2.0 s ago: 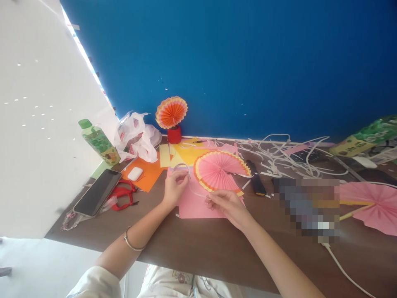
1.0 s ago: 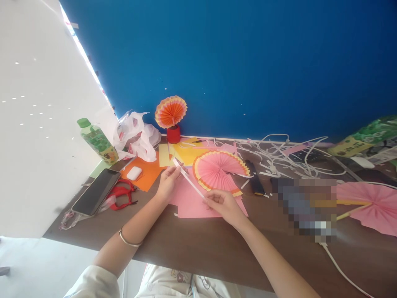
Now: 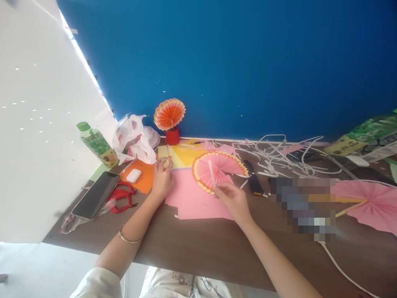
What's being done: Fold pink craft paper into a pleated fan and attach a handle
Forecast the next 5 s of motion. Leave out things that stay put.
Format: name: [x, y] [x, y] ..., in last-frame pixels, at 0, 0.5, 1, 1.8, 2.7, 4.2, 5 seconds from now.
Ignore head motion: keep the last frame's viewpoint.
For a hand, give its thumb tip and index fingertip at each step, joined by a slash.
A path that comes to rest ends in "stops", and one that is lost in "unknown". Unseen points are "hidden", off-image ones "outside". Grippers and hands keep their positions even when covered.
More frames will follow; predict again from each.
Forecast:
pink pleated paper fan with yellow-orange edge: [219, 171] [227, 175] [225, 176] [225, 180] [206, 165] [211, 165] [218, 170]
strip of white double-sided tape: [212, 174] [267, 168] [254, 161] [259, 163] hidden [220, 145] [228, 146]
left hand: [171, 174]/[175, 164] [222, 173]/[220, 171] [229, 171]/[225, 168] [224, 167]/[215, 170] [209, 157]/[205, 160] [211, 160]/[215, 162] [219, 171]/[221, 155]
right hand: [214, 189]/[215, 189] [259, 173]/[258, 172] [250, 174]/[248, 172] [246, 179]/[245, 178] unknown

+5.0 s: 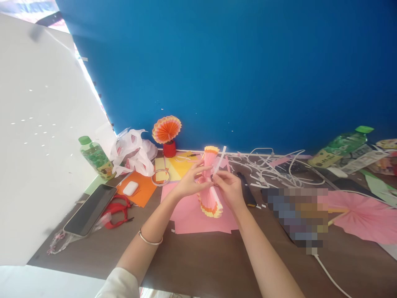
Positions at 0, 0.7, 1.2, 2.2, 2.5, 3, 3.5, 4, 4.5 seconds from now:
strip of white double-sided tape: [220, 160] [216, 162] [214, 164] [213, 164] [212, 164] [211, 165] [213, 165] hidden hidden
left hand: [213, 183]/[215, 168] [213, 187]/[213, 168] [213, 188]/[213, 169] [213, 187]/[212, 168] [214, 189]/[213, 163] [214, 193]/[214, 162] [213, 186]/[216, 165] stops

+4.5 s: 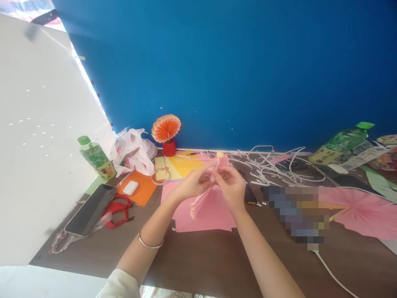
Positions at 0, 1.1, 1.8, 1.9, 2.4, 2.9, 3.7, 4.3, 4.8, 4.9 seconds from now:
pink pleated paper fan with yellow-orange edge: [208, 185] [209, 188] [209, 191] [210, 193] [210, 205] [210, 207] [209, 208] stops
left hand: [215, 182]/[219, 163] [215, 185]/[223, 162] [218, 186]/[215, 158] [218, 184]/[215, 159] [212, 170]/[215, 155] [211, 169]/[212, 156] stops
right hand: [215, 172]/[218, 171] [220, 159]/[220, 160] [223, 157]/[221, 156] [223, 157]/[222, 157] [217, 168]/[215, 167] [215, 169]/[213, 168] [211, 170]/[211, 166] [211, 170]/[209, 168] [214, 166]/[212, 168] [214, 166]/[211, 168]

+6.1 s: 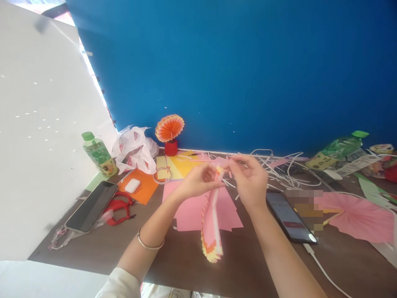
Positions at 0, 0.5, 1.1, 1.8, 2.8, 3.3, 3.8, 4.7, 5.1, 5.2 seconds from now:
pink pleated paper fan with yellow-orange edge: [212, 213] [207, 206] [211, 197] [214, 196] [220, 182] [211, 180] [207, 177] [205, 178] [208, 179] [208, 179]
left hand: [226, 184]/[217, 175] [226, 182]/[216, 176] [222, 174]/[210, 176] [220, 170]/[209, 179] [205, 202]/[195, 192] [185, 190]/[187, 192] [179, 185]/[181, 190] [190, 192]/[191, 190] stops
right hand: [228, 163]/[230, 160] [225, 166]/[224, 157] [213, 181]/[213, 178] [214, 187]/[213, 190] [218, 185]/[216, 183] [213, 185]/[213, 182] [219, 189]/[229, 174] [201, 196]/[196, 194] [198, 197]/[192, 194] [198, 197]/[192, 194]

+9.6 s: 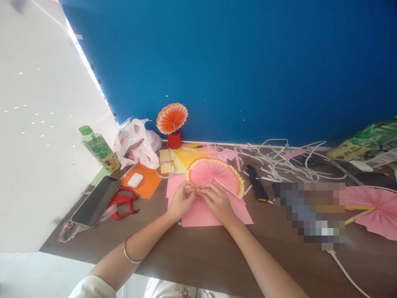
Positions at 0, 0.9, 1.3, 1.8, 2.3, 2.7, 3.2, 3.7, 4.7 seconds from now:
pink pleated paper fan with yellow-orange edge: [215, 176] [228, 191] [228, 193] [229, 193] [231, 193] [230, 193] [230, 192] [229, 190] [199, 165]
left hand: [199, 190]/[194, 189] [201, 191]/[193, 187] [201, 193]/[194, 188] [201, 192]/[193, 187] [200, 192]/[191, 188] [201, 192]/[191, 188] [200, 192]/[190, 187] [194, 185]/[185, 184] [184, 182]/[181, 185]
right hand: [202, 192]/[198, 193] [202, 197]/[196, 197] [201, 198]/[196, 197] [202, 197]/[198, 196] [202, 197]/[199, 197] [203, 197]/[198, 196] [202, 197]/[199, 197] [212, 190]/[210, 192] [255, 172]/[258, 171]

